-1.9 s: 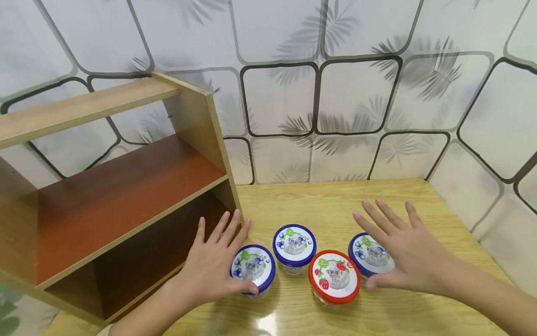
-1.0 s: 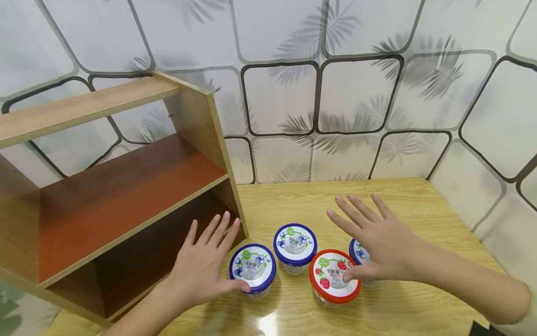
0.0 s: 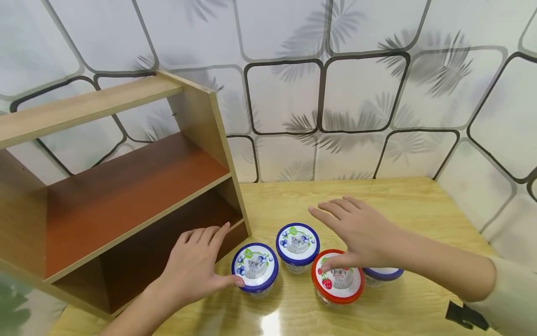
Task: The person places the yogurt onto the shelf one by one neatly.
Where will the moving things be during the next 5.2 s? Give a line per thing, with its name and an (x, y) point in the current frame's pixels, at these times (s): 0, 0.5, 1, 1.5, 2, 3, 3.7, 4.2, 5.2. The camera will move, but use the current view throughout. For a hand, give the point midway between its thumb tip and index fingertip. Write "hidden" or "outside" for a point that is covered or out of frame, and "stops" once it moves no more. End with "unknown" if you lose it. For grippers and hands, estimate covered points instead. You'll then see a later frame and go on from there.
left hand: (237, 252) (233, 263) (224, 263) (216, 267) (202, 268) (170, 269) (146, 277) (135, 284) (81, 303)
right hand: (315, 237) (306, 236) (296, 230) (288, 226) (278, 223) (261, 216) (249, 210) (245, 209) (243, 197)

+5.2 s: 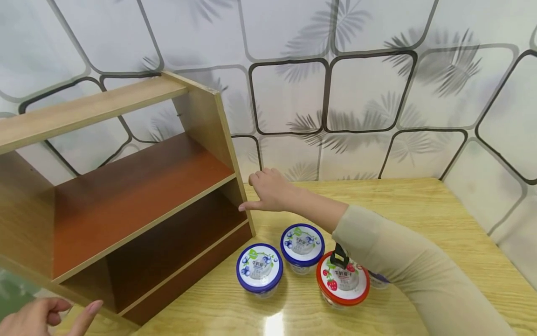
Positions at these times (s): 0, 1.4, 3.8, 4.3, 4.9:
wooden shelf with red-brown boards: (136, 200) (136, 200) (136, 199) (141, 198) (152, 193)
left hand: (88, 302) (75, 285) unknown
right hand: (247, 197) (238, 183) (237, 174) (241, 176) (250, 174)

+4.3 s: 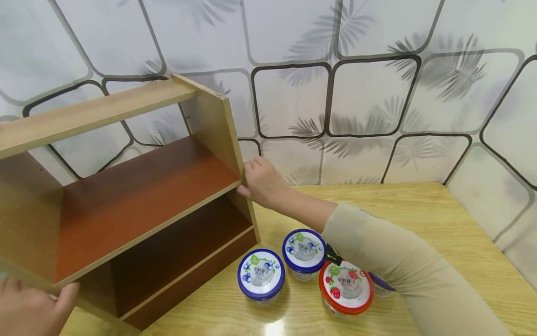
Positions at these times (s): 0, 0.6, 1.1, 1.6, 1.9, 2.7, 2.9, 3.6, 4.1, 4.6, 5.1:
wooden shelf with red-brown boards: (142, 202) (154, 197) (160, 193) (169, 191) (175, 188) (190, 183) (192, 183) (200, 181) (211, 178) (220, 178) (230, 175)
right hand: (243, 180) (251, 178) (257, 179) (265, 180) (269, 179) (282, 181) (284, 181) (289, 182) (299, 182) (305, 182) (314, 181)

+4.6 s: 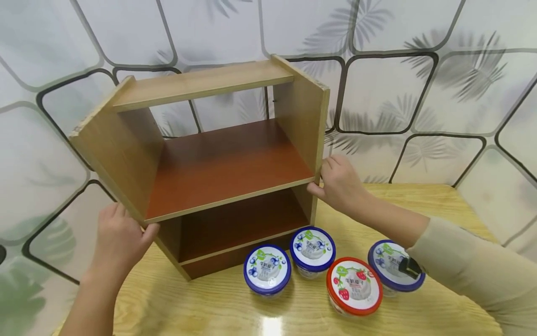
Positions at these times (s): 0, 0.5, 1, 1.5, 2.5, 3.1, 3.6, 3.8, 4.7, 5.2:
wooden shelf with red-brown boards: (229, 172) (240, 169) (250, 168) (263, 164) (283, 163) (294, 161) (307, 161) (311, 161) (327, 159) (326, 159)
blue-lidded yogurt cup: (313, 251) (316, 254) (320, 257) (325, 259) stops
red-lidded strawberry yogurt cup: (354, 287) (358, 293) (363, 298) (367, 302) (368, 305) stops
left hand: (146, 217) (157, 211) (168, 203) (182, 198) (201, 190) (211, 187) (224, 185) (229, 184) (243, 185) (243, 185)
right hand: (315, 179) (324, 179) (336, 180) (350, 183) (368, 184) (378, 186) (393, 188) (398, 187) (417, 189) (415, 190)

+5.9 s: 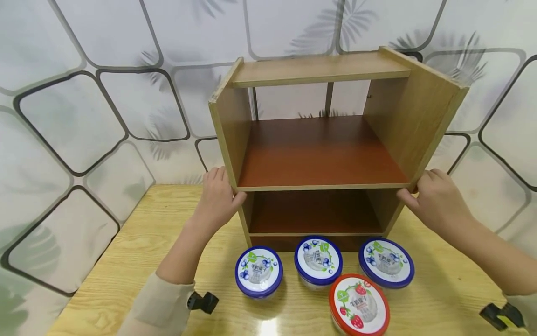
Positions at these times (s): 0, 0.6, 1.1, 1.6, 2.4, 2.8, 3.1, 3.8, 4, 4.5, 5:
left hand: (238, 185) (236, 187) (241, 198) (242, 212) (259, 269) (263, 293) (260, 296) (260, 296) (261, 294) (261, 291) (259, 289)

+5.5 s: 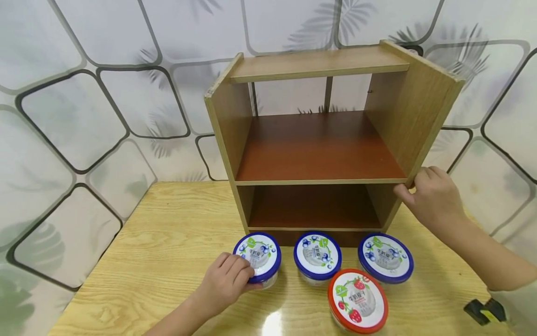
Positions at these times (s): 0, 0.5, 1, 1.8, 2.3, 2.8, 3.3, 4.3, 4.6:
blue-lidded yogurt cup: (258, 259) (262, 250) (274, 240) (310, 236) (327, 224) (346, 199) (356, 174) (365, 151) (363, 146)
left hand: (257, 278) (260, 270) (272, 262) (307, 260) (322, 249) (338, 222) (351, 190) (367, 158) (366, 151)

